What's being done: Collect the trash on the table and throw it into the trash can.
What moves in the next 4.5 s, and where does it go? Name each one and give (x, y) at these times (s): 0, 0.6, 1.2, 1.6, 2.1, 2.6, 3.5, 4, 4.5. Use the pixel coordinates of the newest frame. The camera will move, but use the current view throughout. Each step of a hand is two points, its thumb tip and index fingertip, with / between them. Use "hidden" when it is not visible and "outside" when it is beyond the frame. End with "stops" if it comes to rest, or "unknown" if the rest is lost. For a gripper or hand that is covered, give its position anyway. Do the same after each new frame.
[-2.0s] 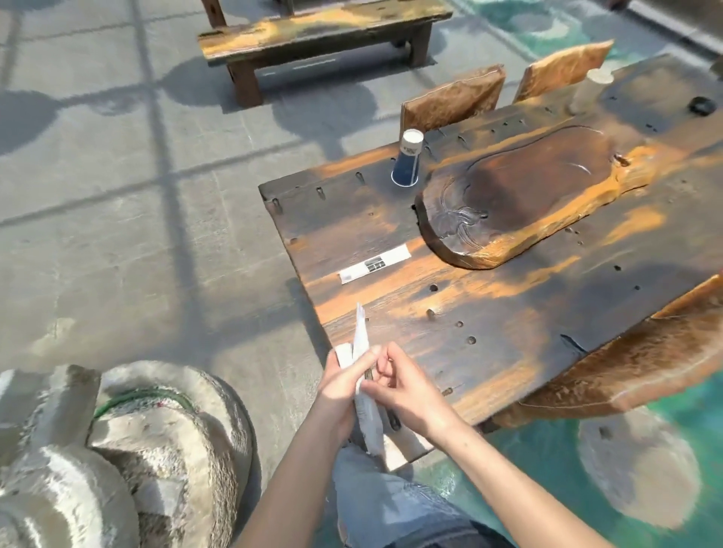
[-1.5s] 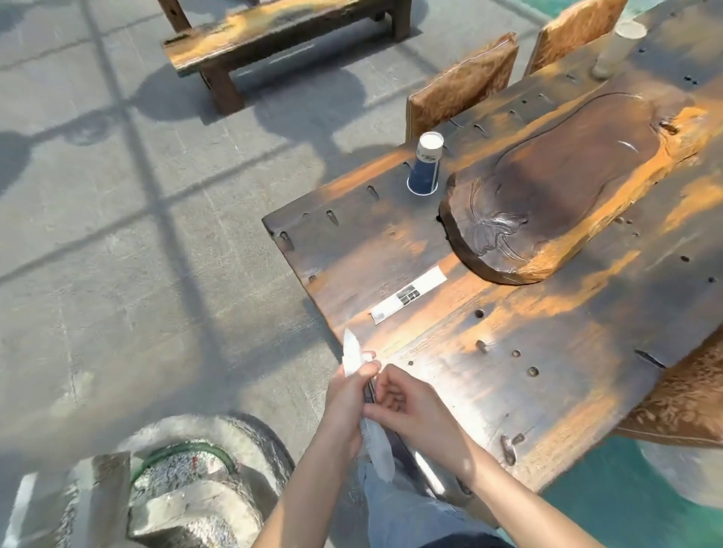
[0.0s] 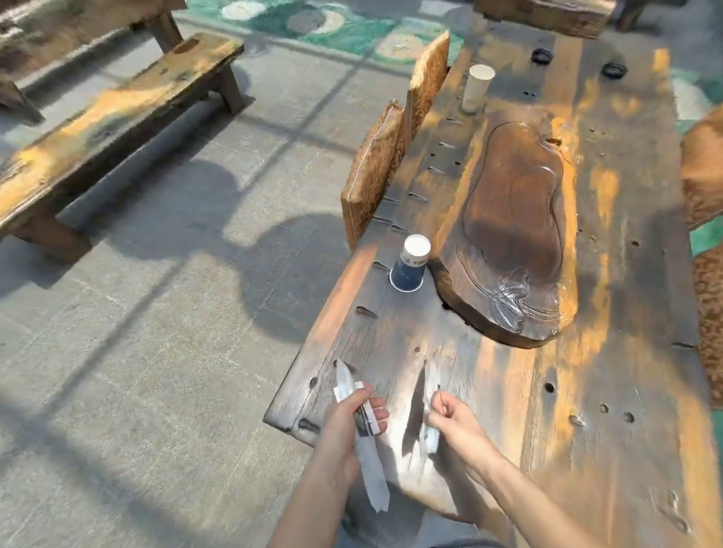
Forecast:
bunch of white paper wrappers: (360, 433) (309, 344) (314, 267) (322, 259) (310, 234) (322, 144) (366, 42) (413, 30) (427, 28)
flat white wrapper with black print: (432, 404) (314, 363) hidden hidden hidden hidden hidden hidden hidden
blue paper cup: (410, 263) (410, 263) (410, 262) (410, 272) (409, 271) (379, 177) (398, 92) (431, 86) (439, 74)
left hand: (376, 391)/(376, 391) (337, 319)/(338, 319) (327, 264)/(343, 256) (332, 259)/(349, 252) (320, 233)/(336, 229) (331, 144)/(347, 144) (373, 38)/(387, 43) (418, 27)/(431, 34) (441, 26)/(445, 26)
right hand: (432, 426)/(443, 417) (311, 367)/(317, 363) (398, 250)/(430, 227) (400, 260)/(420, 243) (398, 261)/(416, 244) (368, 151)/(383, 148) (407, 58)/(410, 72) (416, 55)/(445, 52) (424, 39)/(447, 47)

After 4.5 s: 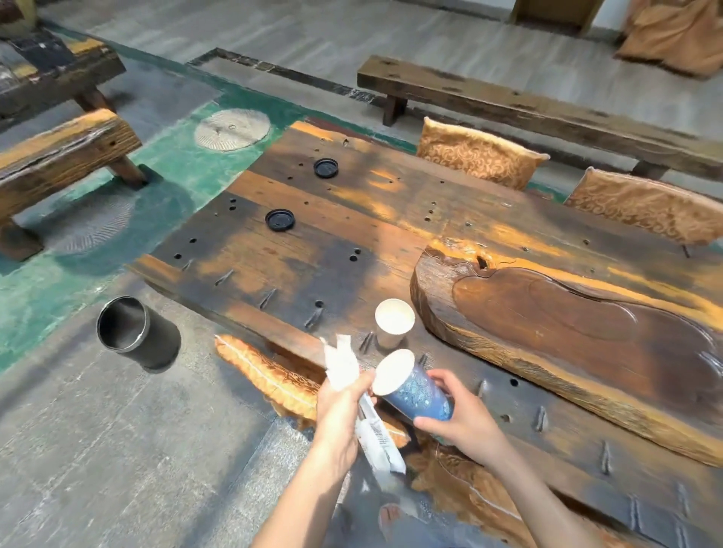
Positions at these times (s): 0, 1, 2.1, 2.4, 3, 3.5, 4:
bunch of white paper wrappers: (361, 407) (315, 386) (250, 319) (169, 310) (109, 259) (118, 187) (133, 164)
blue paper cup: (411, 390) (333, 352) (272, 299) (174, 294) (81, 243) (105, 167) (122, 143)
white paper cup: (393, 323) (398, 302) (303, 288) (227, 279) (151, 233) hidden hidden
left hand: (377, 379)/(367, 369) (316, 365)/(303, 346) (266, 303)/(265, 298) (186, 295)/(201, 290) (128, 245)/(147, 239) (134, 173)/(156, 182) (147, 153)/(166, 164)
right hand: (412, 423)/(424, 376) (402, 318)/(405, 324) (294, 314)/(312, 297) (212, 294)/(222, 284) (128, 227)/(142, 237) (214, 193)/(218, 197) (254, 210)/(263, 217)

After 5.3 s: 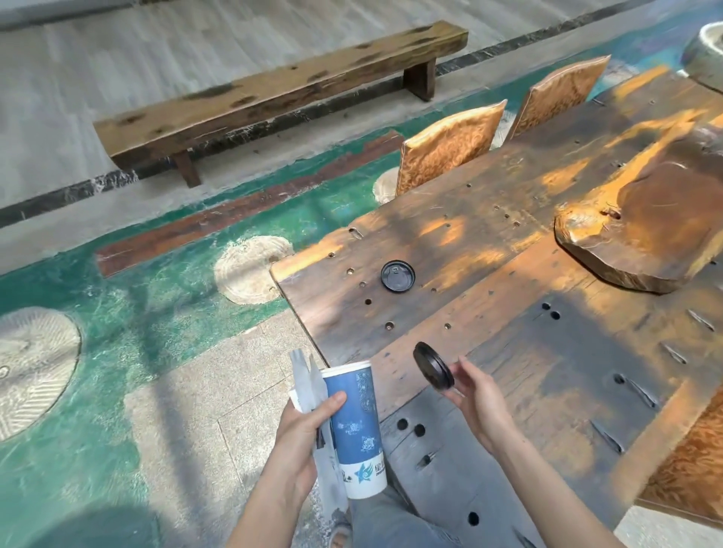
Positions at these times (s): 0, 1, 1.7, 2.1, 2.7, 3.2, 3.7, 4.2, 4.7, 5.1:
bunch of white paper wrappers: (319, 435) (259, 285) (263, 219) (299, 223) (315, 309) (280, 341) (229, 442) outside outside outside
blue paper cup: (356, 429) (292, 289) (282, 233) (311, 246) (304, 347) (228, 427) outside outside outside outside
black plastic cup lid: (433, 365) (395, 273) (397, 273) (418, 313) (373, 408) (226, 544) outside outside outside outside
black plastic cup lid: (396, 276) (394, 276) (388, 266) (409, 301) (368, 389) (235, 529) outside outside outside outside
left hand: (351, 405)/(335, 385) (287, 266)/(288, 266) (288, 210)/(300, 215) (324, 220)/(340, 223) (345, 326)/(348, 345) (307, 361)/(301, 363) (251, 482)/(243, 480) outside outside outside
right hand: (453, 363)/(442, 373) (409, 267)/(414, 276) (397, 277)/(396, 278) (411, 307)/(400, 292) (377, 380)/(375, 372) (246, 509)/(260, 507) outside outside outside outside

